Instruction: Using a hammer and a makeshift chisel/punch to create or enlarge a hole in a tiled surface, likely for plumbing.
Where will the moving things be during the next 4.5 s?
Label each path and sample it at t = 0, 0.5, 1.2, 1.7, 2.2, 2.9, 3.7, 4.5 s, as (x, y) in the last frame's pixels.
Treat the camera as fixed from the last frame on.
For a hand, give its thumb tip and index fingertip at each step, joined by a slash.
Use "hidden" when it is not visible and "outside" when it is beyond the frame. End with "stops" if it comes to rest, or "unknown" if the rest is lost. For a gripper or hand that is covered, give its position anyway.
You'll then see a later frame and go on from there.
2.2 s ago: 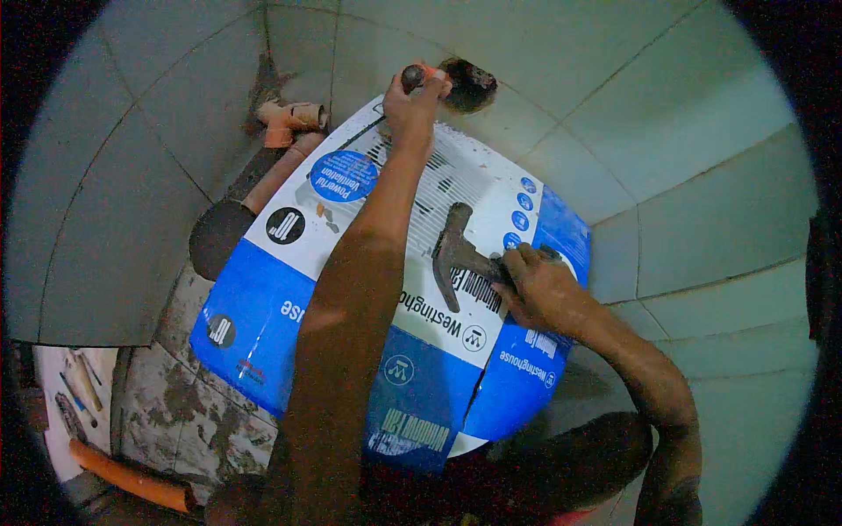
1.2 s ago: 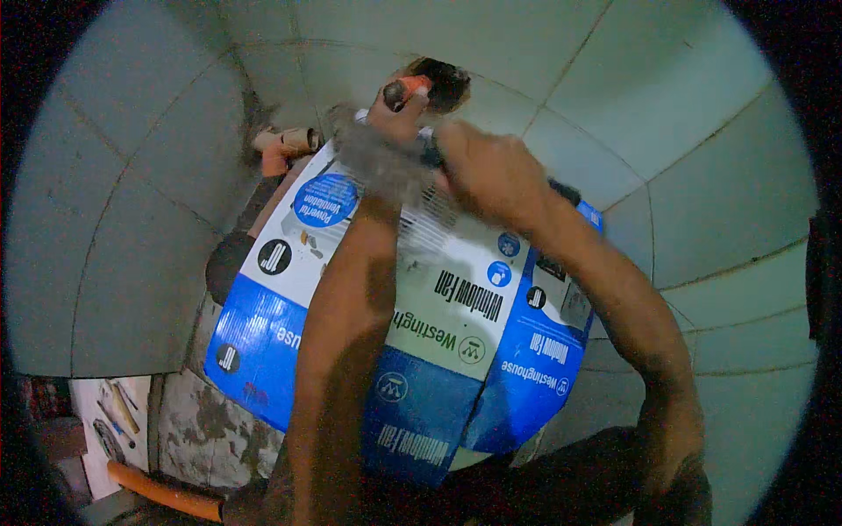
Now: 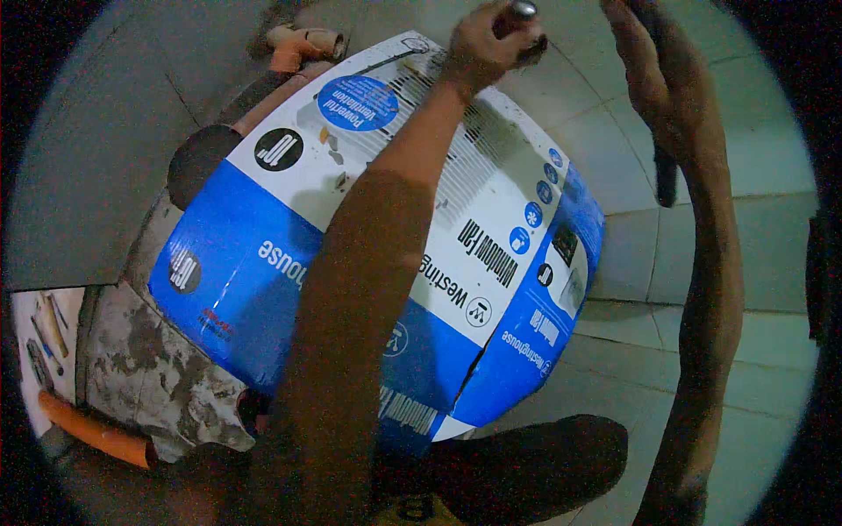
claw hammer with black handle: (654, 33) (608, 22) (606, 23) (649, 86) (634, 21) (658, 113) (652, 113) (550, 5)
metal chisel with orange grip: (518, 16) (497, 13) (493, 19) outside (499, 2) (471, 4) (471, 6) (471, 13)
left hand: (531, 29)/(525, 17) (524, 25)/(509, 14) (520, 30)/(503, 17) outside (525, 20)/(511, 20) (489, 17)/(485, 18) (493, 24)/(482, 33) (487, 14)/(491, 13)
right hand: (600, 27)/(621, 22) (587, 19)/(599, 15) (591, 39)/(587, 10) (638, 99)/(651, 104) (588, 14)/(608, 21) outside outside (545, 7)/outside

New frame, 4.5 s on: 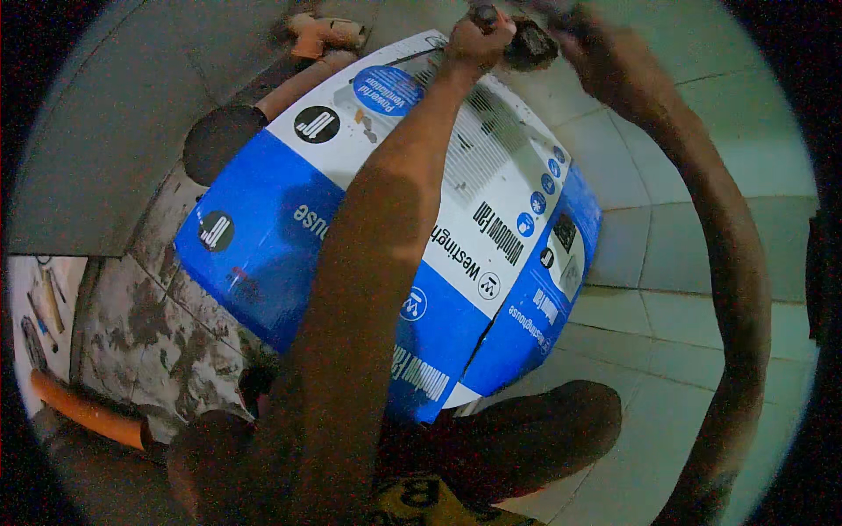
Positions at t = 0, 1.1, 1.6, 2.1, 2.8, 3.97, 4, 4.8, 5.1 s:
claw hammer with black handle: (566, 24) (568, 70) (637, 220) (572, 268) (551, 267) (576, 31) (581, 20) (562, 10) (557, 16)
metal chisel with orange grip: (489, 20) (503, 39) (494, 38) (465, 7) (487, 24) (502, 36) (502, 34) (490, 38) (507, 34)
left hand: (505, 21)/(507, 20) (526, 57)/(518, 44) (509, 39)/(491, 27) (487, 8)/(474, 13) (530, 39)/(512, 42) (534, 54)/(517, 45) (533, 54)/(515, 45) (523, 38)/(508, 39) (543, 52)/(523, 47)
right hand: (562, 25)/(571, 14) (570, 88)/(575, 74) (619, 236)/(622, 240) (557, 274)/(571, 253) (524, 289)/(557, 268) (577, 48)/(597, 37) (580, 46)/(601, 37) (555, 30)/(563, 10) (551, 30)/(558, 7)

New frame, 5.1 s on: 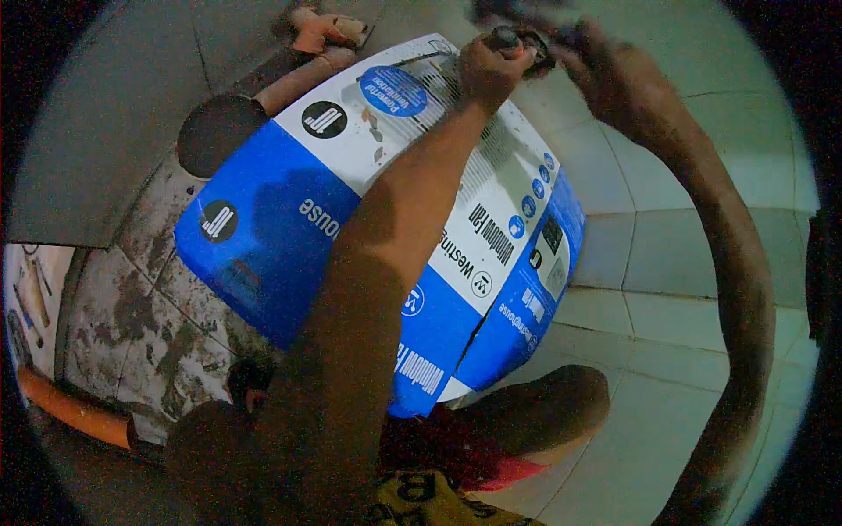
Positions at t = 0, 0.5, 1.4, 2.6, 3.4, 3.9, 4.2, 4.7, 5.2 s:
claw hammer with black handle: (566, 34) (578, 32) (627, 19) (619, 23) (587, 16) (611, 18) (575, 58) (586, 65) (603, 208)
metal chisel with orange grip: (509, 42) (503, 48) (503, 48) (497, 55) (500, 60) (503, 65) (502, 66) (504, 65) (494, 47)
left hand: (542, 62)/(523, 56) (531, 59)/(510, 61) (532, 58)/(506, 50) (529, 63)/(506, 61) (531, 66)/(511, 65) (518, 68)/(504, 64) (518, 59)/(510, 62) (522, 77)/(507, 63) (518, 49)/(509, 46)
right hand: (558, 46)/(567, 25) (599, 61)/(601, 43) (596, 30)/(598, 8) (590, 55)/(595, 24) (586, 57)/(590, 47) (594, 51)/(602, 38) (583, 88)/(588, 75) (588, 91)/(601, 81) (593, 221)/(602, 226)

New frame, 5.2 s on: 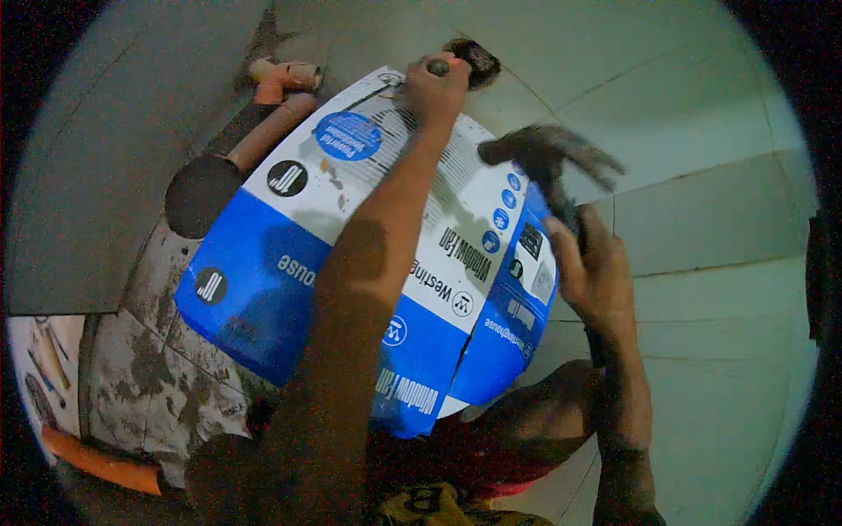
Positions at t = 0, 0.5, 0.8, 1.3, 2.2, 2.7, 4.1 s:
claw hammer with black handle: (563, 210) (507, 288) (512, 293) (513, 284) (526, 290) (545, 283) (542, 291)
metal chisel with orange grip: (441, 67) (437, 31) (430, 43) (434, 58) (448, 46) hidden hidden
left hand: (463, 64)/(455, 62) (463, 47)/(454, 52) (456, 54)/(447, 57) (455, 69)/(431, 68) (468, 57)/(453, 46) (474, 56)/(459, 52) (456, 70)/(451, 57)
right hand: (553, 226)/(567, 227) (506, 313)/(529, 284) (511, 321)/(535, 292) (511, 307)/(537, 284) (529, 313)/(550, 288) (529, 304)/(559, 282) (531, 308)/(552, 275)

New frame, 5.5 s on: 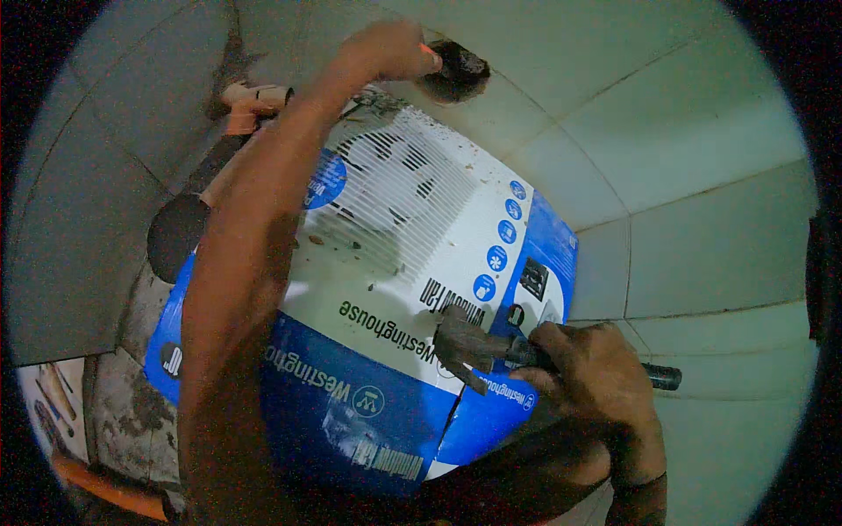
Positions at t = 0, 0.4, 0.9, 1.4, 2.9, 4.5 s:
claw hammer with black handle: (524, 352) (530, 352) (528, 350) (527, 348) outside (588, 35)
metal chisel with orange grip: (429, 57) (438, 67) (425, 56) (407, 41) (418, 56) (384, 47)
left hand: (436, 61)/(414, 51) (467, 87)/(458, 80) (419, 50)/(394, 40) (440, 65)/(416, 63) (454, 64)/(445, 65) (392, 45)/(392, 43)
right hand: (527, 384)/(550, 347) (534, 378)/(555, 342) (529, 380)/(551, 342) (528, 372)/(552, 341) (500, 26)/(520, 3) (539, 20)/(592, 81)

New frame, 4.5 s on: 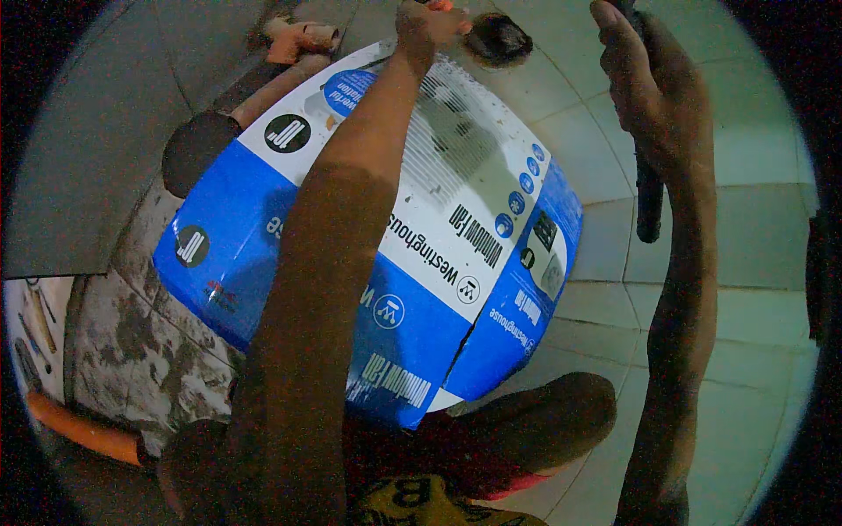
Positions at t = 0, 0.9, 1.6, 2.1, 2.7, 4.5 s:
claw hammer with black handle: (634, 29) (573, 25) (685, 157) (663, 155) (551, 38) (541, 71)
metal chisel with orange grip: (441, 7) (497, 22) (485, 18) (486, 24) (489, 29) (478, 54)
left hand: (450, 6)/(448, 5) (513, 24)/(502, 14) (501, 28)/(493, 24) (506, 41)/(497, 26) (510, 35)/(501, 23) (508, 72)/(512, 59)
right hand: (606, 11)/(631, 60) (597, 12)/(607, 17) (649, 7)/(654, 9) (632, 19)/(638, 15) (565, 52)/(579, 45) (538, 77)/(560, 70)

